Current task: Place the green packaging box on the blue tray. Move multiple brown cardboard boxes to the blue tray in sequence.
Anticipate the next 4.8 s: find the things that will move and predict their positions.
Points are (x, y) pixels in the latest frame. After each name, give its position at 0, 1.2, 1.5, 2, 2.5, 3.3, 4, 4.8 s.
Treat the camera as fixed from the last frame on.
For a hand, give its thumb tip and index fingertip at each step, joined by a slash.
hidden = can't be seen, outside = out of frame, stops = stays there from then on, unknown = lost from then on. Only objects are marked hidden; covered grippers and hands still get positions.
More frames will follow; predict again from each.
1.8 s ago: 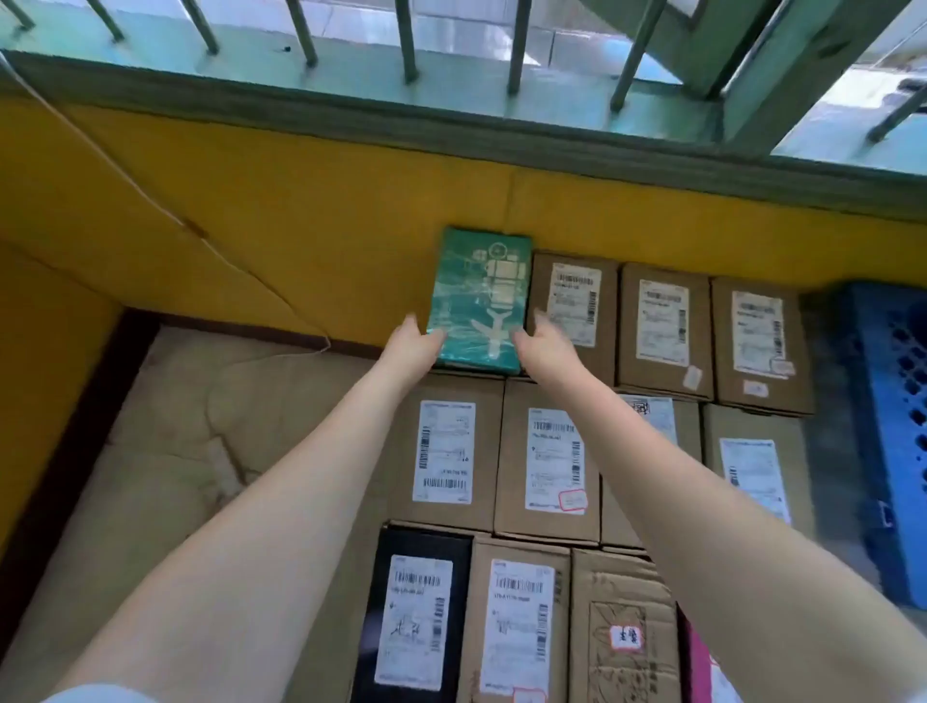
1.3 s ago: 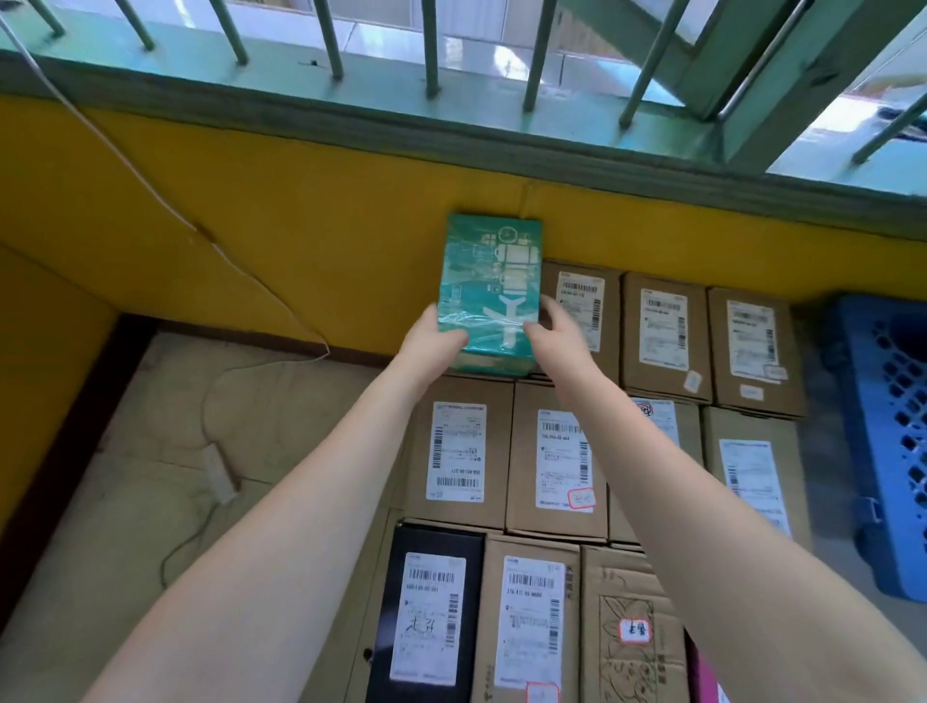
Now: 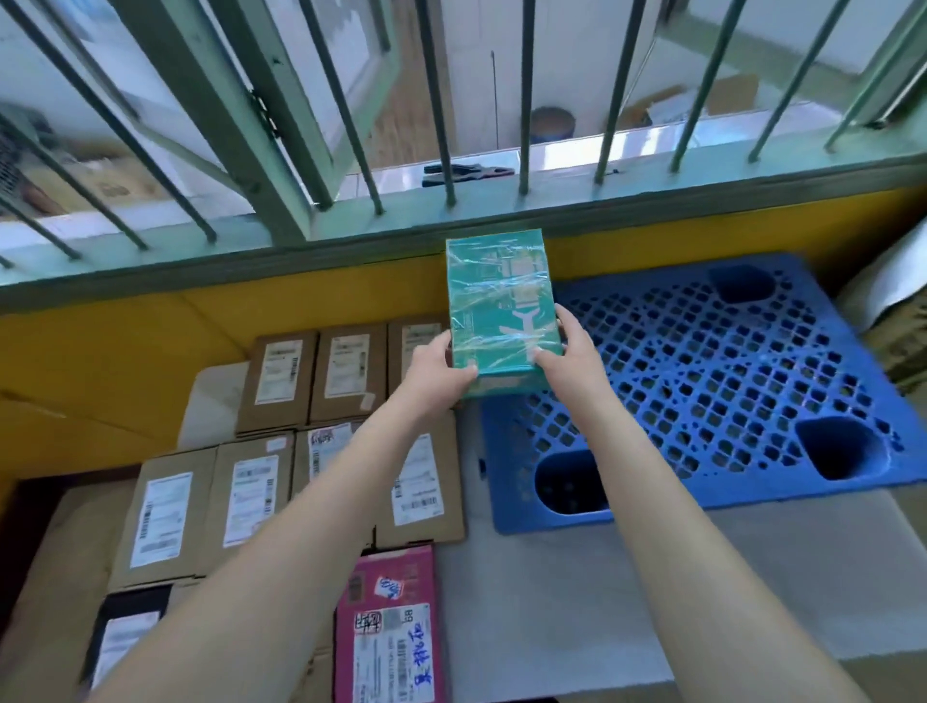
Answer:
brown box with white label: (278, 377) (278, 377) (278, 377) (277, 378) (264, 364) (515, 421) (535, 453) (545, 460)
left hand: (478, 367)/(471, 336) (249, 414)/(244, 392) (215, 423)/(215, 407) (224, 407)/(227, 397) (213, 391)/(218, 382) (484, 482)/(477, 463) (481, 491)/(451, 453) (201, 422)/(201, 412)
right hand: (535, 346)/(549, 302) (339, 386)/(356, 351) (275, 399)/(295, 380) (277, 390)/(302, 379) (278, 397)/(284, 360) (586, 478)/(577, 442) (563, 449)/(570, 428) (244, 400)/(274, 386)

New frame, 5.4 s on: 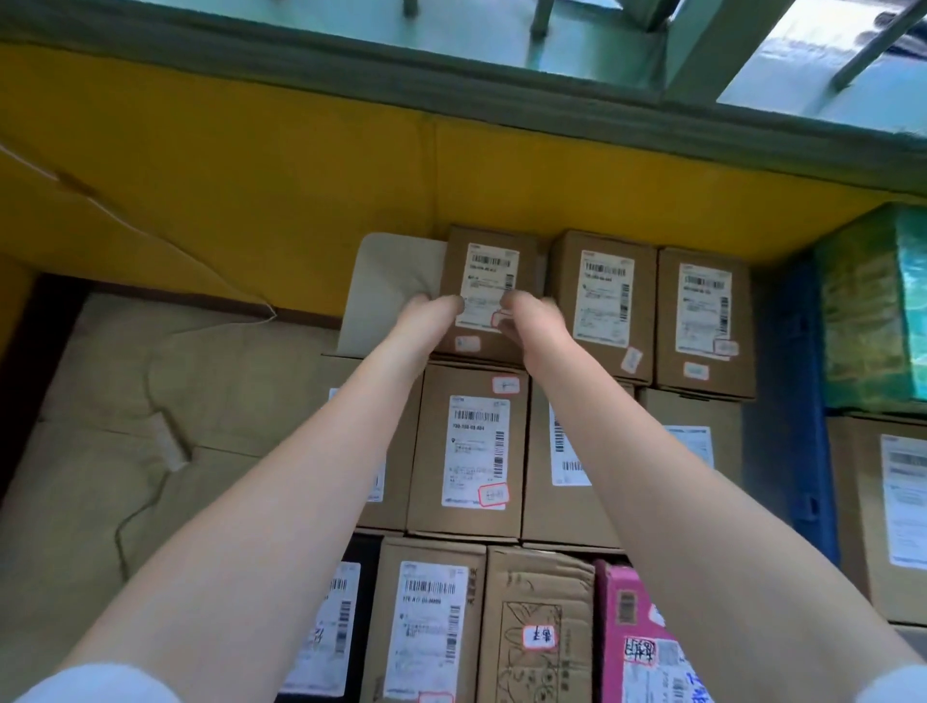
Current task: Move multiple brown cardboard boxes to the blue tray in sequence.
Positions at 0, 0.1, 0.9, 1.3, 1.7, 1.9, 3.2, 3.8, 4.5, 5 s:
brown box with two red-edged stickers: (488, 290) (489, 288) (709, 313) outside outside outside outside stops
brown box with tilted corner sticker: (604, 306) (604, 306) (604, 306) (604, 306) (604, 306) (604, 306) (604, 306) (604, 306) (616, 301) (680, 310)
left hand: (462, 303)/(443, 298) (462, 296)/(446, 298) (675, 397)/(662, 347) outside outside outside outside (603, 343)/(569, 329) (599, 322)/(558, 323) (655, 356)/(665, 357)
right hand: (501, 301)/(513, 304) (508, 296)/(518, 302) (856, 347)/(825, 326) outside outside outside outside (713, 319)/(697, 301) (681, 329)/(662, 325) (806, 332)/(783, 300)

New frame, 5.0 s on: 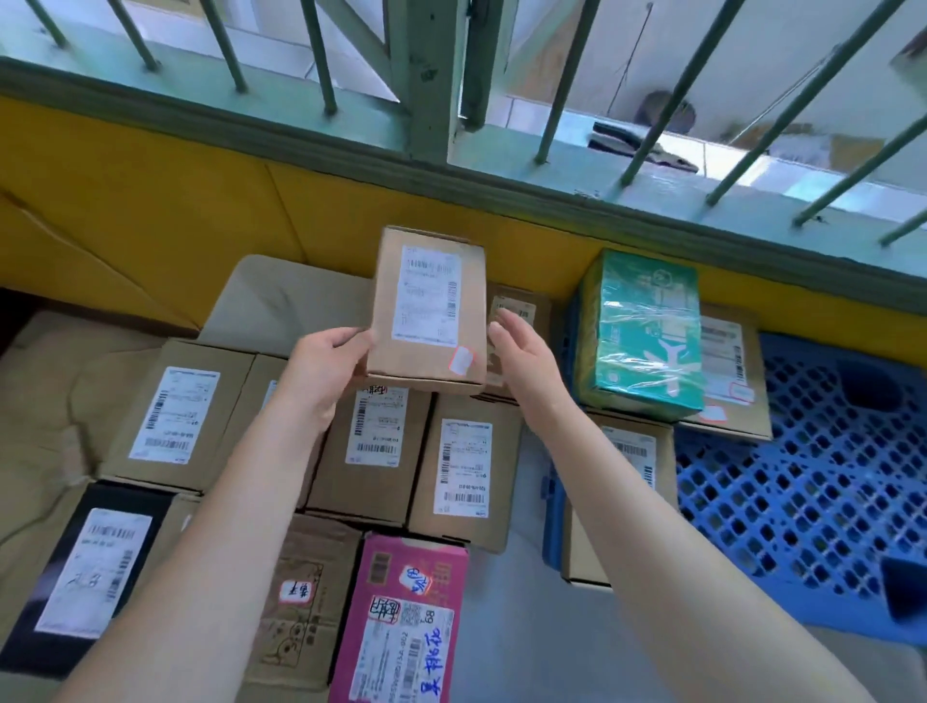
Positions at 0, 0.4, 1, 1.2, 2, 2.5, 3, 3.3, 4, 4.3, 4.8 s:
brown box with tilted corner sticker: (429, 309) (661, 409) (762, 531) (738, 532) (730, 511) stops
brown box with red-marked label: hidden (422, 330) (422, 330) (422, 330) (422, 330) (422, 330) (422, 330) (421, 328) (425, 321) (416, 295) (667, 286)
left hand: (376, 330)/(383, 331) (612, 460)/(600, 437) (756, 573)/(744, 556) (729, 572)/(693, 544) (721, 616)/(716, 626) (507, 445)/(505, 435) (369, 341)/(362, 342) (374, 328)/(362, 334) (397, 319)/(391, 326) (385, 293)/(373, 303) (639, 319)/(620, 305)
right hand: (493, 322)/(501, 305) (755, 411)/(758, 378) (861, 549)/(838, 511) (838, 550)/(816, 521) (833, 522)/(818, 493) (691, 399)/(676, 358) (460, 320)/(466, 340) (447, 302)/(454, 330) (456, 293)/(457, 311) (454, 284)/(478, 271) (742, 297)/(744, 267)

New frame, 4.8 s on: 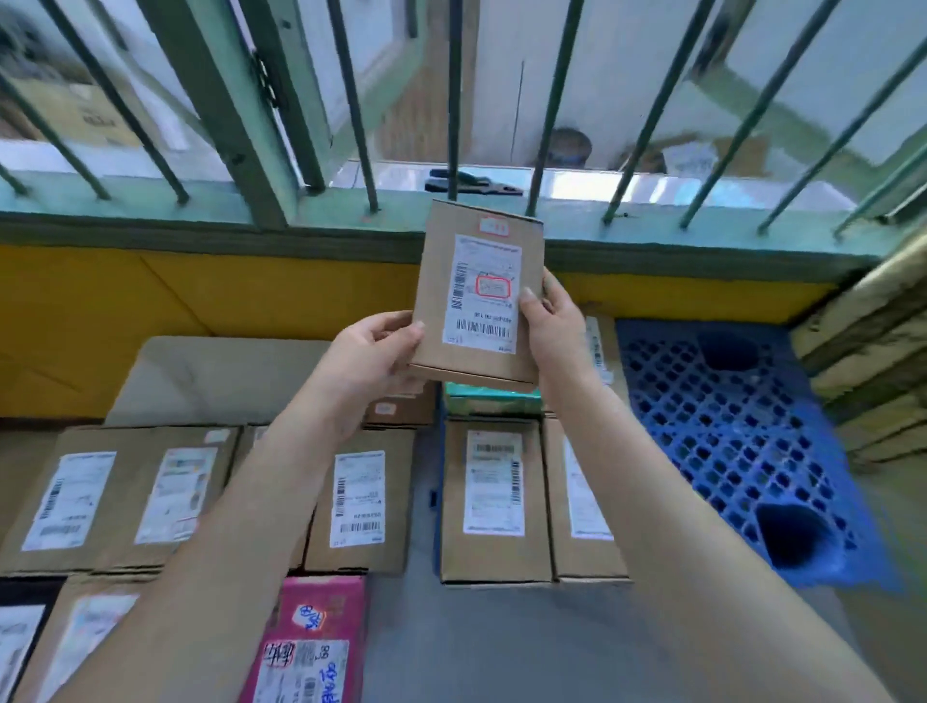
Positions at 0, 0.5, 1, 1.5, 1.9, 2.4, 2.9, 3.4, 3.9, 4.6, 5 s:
brown box with red-marked label: (479, 294) (711, 343) (670, 369) (665, 361) stops
brown box with two red-edged stickers: (401, 399) (401, 399) (401, 399) (401, 399) (401, 399) (392, 371) (398, 367) (346, 324) (677, 394) (692, 504) (697, 498)
left hand: (421, 326)/(418, 317) (693, 377)/(676, 371) (662, 421)/(632, 379) (659, 389)/(646, 343) (393, 355)/(375, 333) (349, 394)/(337, 388) (366, 390)/(357, 389) (301, 366)/(310, 349) (659, 464)/(629, 413) (695, 603)/(685, 516) (701, 572)/(678, 501)
right hand: (524, 291)/(527, 267) (769, 369)/(773, 339) (703, 433)/(716, 364) (683, 364)/(693, 330) (509, 258)/(501, 248) (390, 349)/(401, 359) (390, 341)/(385, 355) (380, 312)/(391, 295) (745, 406)/(746, 368) (753, 524)/(739, 516) (757, 499)/(752, 478)

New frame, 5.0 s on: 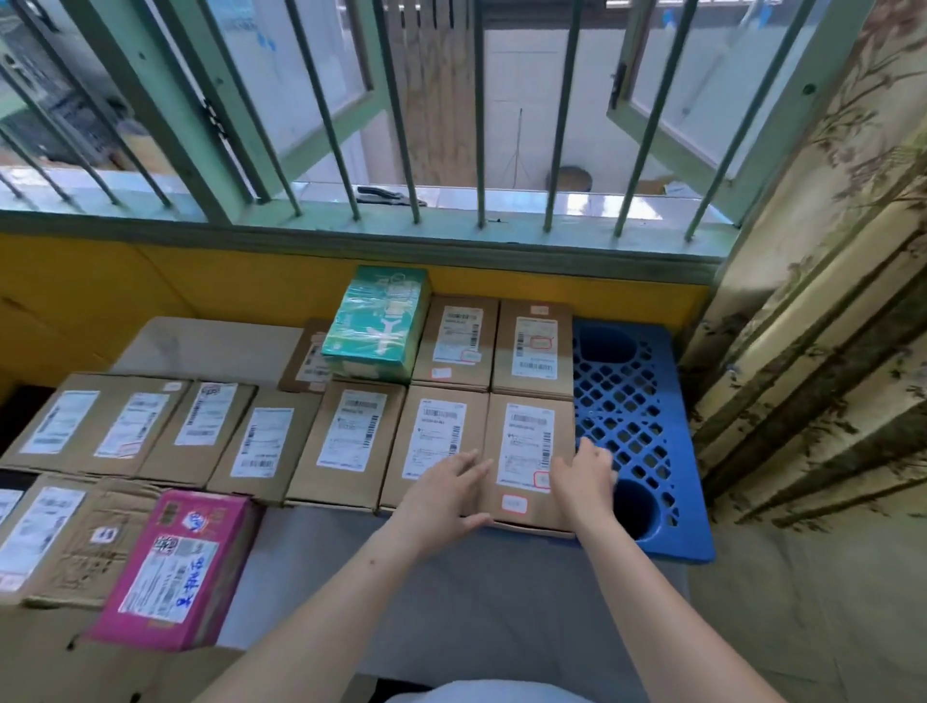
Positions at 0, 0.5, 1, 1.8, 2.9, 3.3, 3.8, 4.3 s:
brown box with red-edged label stickers: (310, 358) (310, 358) (312, 353) (260, 326) (634, 354) (605, 357) (611, 353) (614, 352)
left hand: (491, 509)/(490, 452) (261, 402)/(256, 384) (279, 368)/(274, 369) (213, 332)/(214, 332) (614, 380)/(607, 357) (589, 405)/(571, 367) (552, 371)/(543, 342) (242, 403)/(249, 383)
right hand: (561, 457)/(574, 445) (299, 315)/(327, 289) (310, 333)/(317, 344) (269, 297)/(275, 307) (642, 405)/(667, 356) (627, 401)/(639, 360) (610, 372)/(625, 345) (285, 343)/(307, 310)

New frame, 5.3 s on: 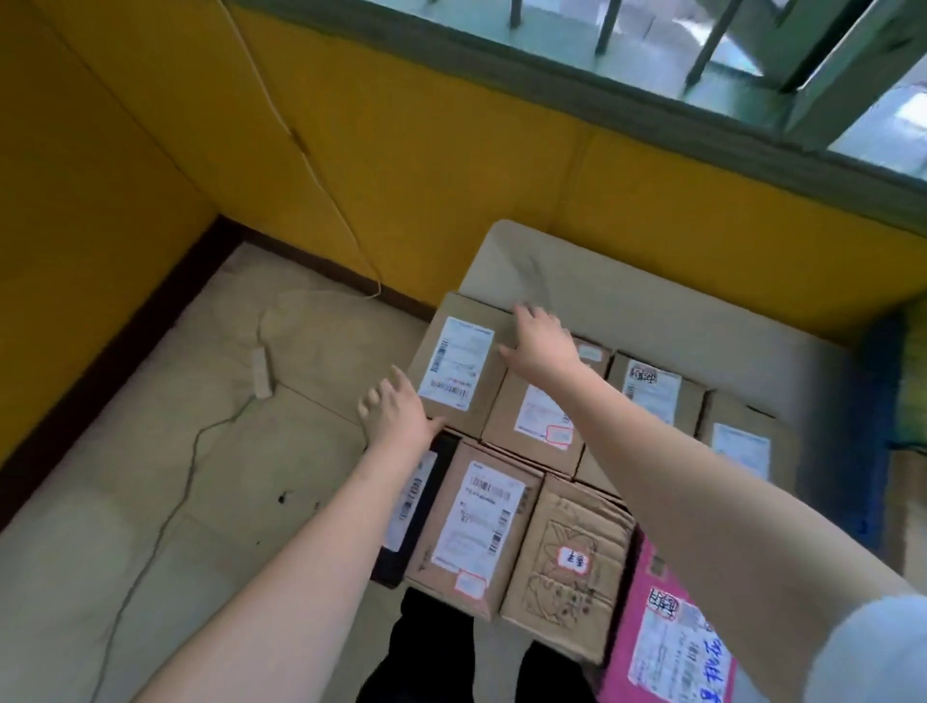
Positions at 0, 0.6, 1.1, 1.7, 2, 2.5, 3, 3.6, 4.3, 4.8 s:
brown box with white label: (458, 362) (452, 347) (714, 331) outside outside outside outside outside hidden hidden
left hand: (446, 415)/(389, 364) (443, 405)/(401, 369) (622, 340)/(617, 300) outside outside outside outside outside (470, 480)/(435, 439) (417, 363)/(401, 350)
right hand: (501, 345)/(519, 309) (492, 287)/(499, 280) (803, 288)/(799, 275) outside outside outside outside outside (543, 357)/(556, 320) (466, 380)/(481, 298)

